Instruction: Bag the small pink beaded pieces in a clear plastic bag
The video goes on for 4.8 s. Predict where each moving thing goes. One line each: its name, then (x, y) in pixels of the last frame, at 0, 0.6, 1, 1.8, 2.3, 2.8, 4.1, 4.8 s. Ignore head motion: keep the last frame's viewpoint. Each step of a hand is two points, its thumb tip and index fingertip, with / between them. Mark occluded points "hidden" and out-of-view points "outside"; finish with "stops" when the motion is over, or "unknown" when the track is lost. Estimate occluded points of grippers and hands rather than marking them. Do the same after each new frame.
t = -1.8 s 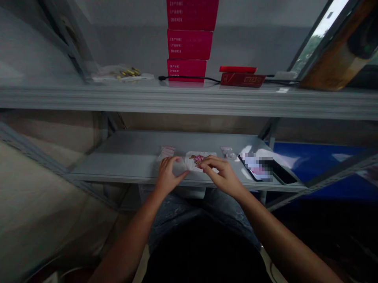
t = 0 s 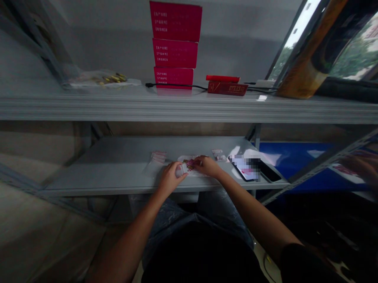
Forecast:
left hand: (186, 174)/(183, 166) (188, 176)/(186, 166) (187, 175)/(185, 166) (183, 171)/(180, 164) (182, 166)/(183, 166) (187, 165)/(185, 166) (186, 167)/(187, 167) (188, 170)/(186, 168)
right hand: (195, 165)/(193, 165) (195, 164)/(195, 165) (197, 158)/(196, 158) (186, 158)/(183, 160) (202, 158)/(198, 158) (200, 162)/(197, 161) (197, 156)/(194, 157) (187, 159)/(185, 161)

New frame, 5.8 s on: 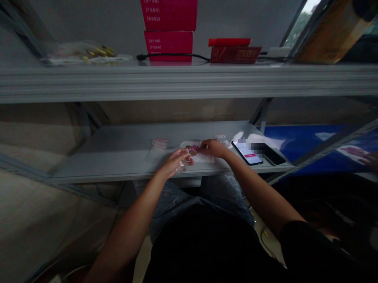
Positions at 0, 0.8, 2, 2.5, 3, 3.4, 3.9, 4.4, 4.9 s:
small clear zip bag: (183, 162) (183, 163) (183, 165) (185, 165) (192, 169) (188, 163) (183, 165) stops
left hand: (189, 153)/(187, 155) (190, 154)/(188, 156) (191, 156)/(190, 155) (191, 156)/(190, 155) (201, 171)/(200, 169) (198, 165)/(196, 162) (188, 156)/(188, 156) stops
right hand: (202, 150)/(200, 150) (203, 150)/(201, 150) (192, 145)/(189, 146) (194, 143)/(191, 144) (171, 144)/(168, 147) (177, 146)/(174, 148) (178, 140)/(174, 139) (195, 139)/(192, 140) (200, 150)/(201, 150)

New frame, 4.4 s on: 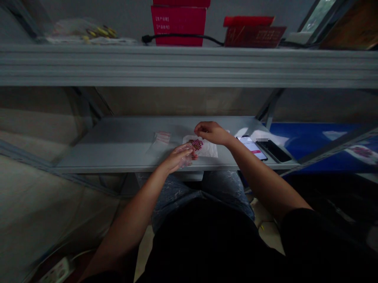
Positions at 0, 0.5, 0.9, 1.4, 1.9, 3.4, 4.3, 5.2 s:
small clear zip bag: (187, 160) (187, 159) (188, 160) (191, 160) (207, 164) (210, 169) (213, 172) (205, 168)
left hand: (194, 150)/(193, 151) (193, 151)/(190, 151) (196, 152)/(193, 152) (196, 150)/(200, 153) (206, 152)/(213, 151) (205, 166)/(204, 169) (205, 166)/(205, 170) (200, 158)/(198, 161)
right hand: (200, 133)/(196, 134) (204, 144)/(205, 145) (203, 139)/(201, 140) (203, 143)/(202, 146) (207, 172)/(204, 174) (211, 168)/(209, 167) (214, 166)/(213, 167) (212, 169)/(210, 163)

